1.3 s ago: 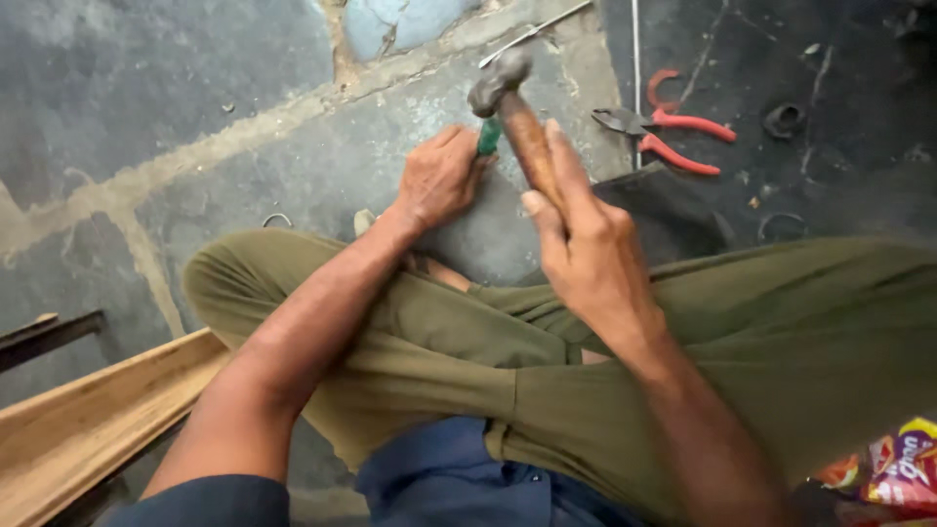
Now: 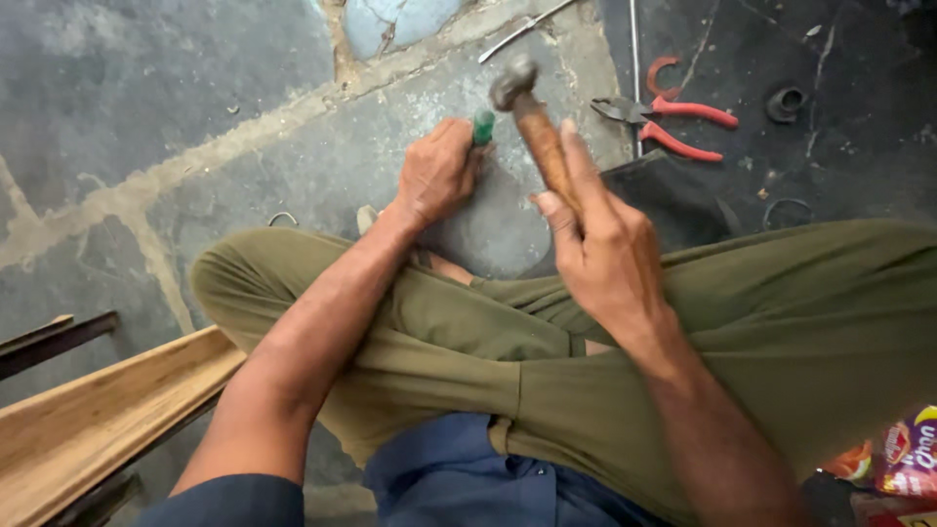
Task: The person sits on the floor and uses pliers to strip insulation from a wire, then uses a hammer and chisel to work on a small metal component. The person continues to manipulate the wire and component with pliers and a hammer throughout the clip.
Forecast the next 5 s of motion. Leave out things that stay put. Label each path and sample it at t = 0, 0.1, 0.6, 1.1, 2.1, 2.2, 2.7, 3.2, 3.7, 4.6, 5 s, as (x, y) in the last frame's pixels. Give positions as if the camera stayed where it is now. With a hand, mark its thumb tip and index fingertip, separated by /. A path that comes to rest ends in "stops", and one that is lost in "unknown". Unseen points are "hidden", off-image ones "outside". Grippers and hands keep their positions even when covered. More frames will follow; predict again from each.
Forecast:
ball-peen hammer with wooden handle: (540, 143) (568, 130) (566, 130) (565, 131) (564, 133) (563, 134) (560, 134) (542, 146) (538, 145) (537, 140) (590, 126)
green-handled screwdriver: (482, 135) (470, 123) (472, 122) (480, 131) (477, 122) (468, 116) (482, 129) (493, 135) (490, 134) (483, 130) (476, 129)
right hand: (542, 192)/(574, 117) (561, 181)/(598, 110) (565, 184)/(602, 113) (562, 185)/(600, 117) (562, 186)/(597, 116) (562, 186)/(597, 115) (557, 186)/(596, 113) (548, 198)/(576, 125) (546, 197)/(572, 122) (542, 184)/(571, 110) (581, 164)/(615, 101)

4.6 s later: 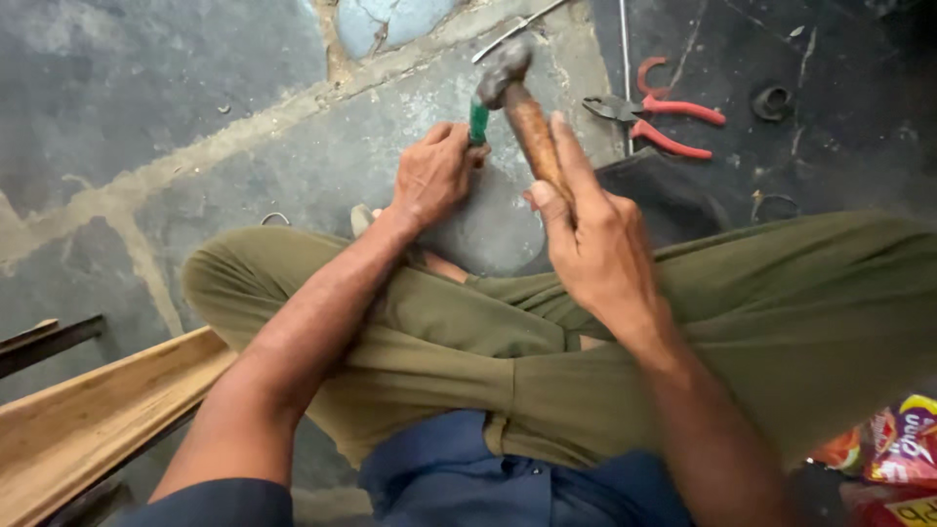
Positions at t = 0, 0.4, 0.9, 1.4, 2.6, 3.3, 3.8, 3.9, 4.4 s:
ball-peen hammer with wooden handle: (533, 136) (585, 123) (568, 128) (572, 125) (568, 130) (565, 132) (566, 131) (568, 125) (533, 157)
green-handled screwdriver: (477, 129) (470, 128) (430, 104) (449, 117) (455, 169) (463, 136) (477, 141) (479, 143) (486, 146)
small metal component: hidden hidden (460, 163) (452, 163) (479, 195) (464, 180) (468, 179) (470, 180) hidden
left hand: (481, 153)/(477, 139) (476, 144)/(466, 136) (448, 124)/(443, 116) (462, 189)/(430, 129) (477, 171)/(485, 157) (466, 158)/(469, 146) (474, 162)/(473, 144) (475, 161)/(473, 146) (482, 164)/(477, 149)
right hand: (538, 180)/(566, 107) (576, 160)/(608, 99) (564, 170)/(594, 106) (567, 166)/(598, 102) (564, 169)/(595, 108) (563, 170)/(593, 109) (563, 172)/(594, 109) (565, 175)/(596, 110) (539, 206)/(567, 131)

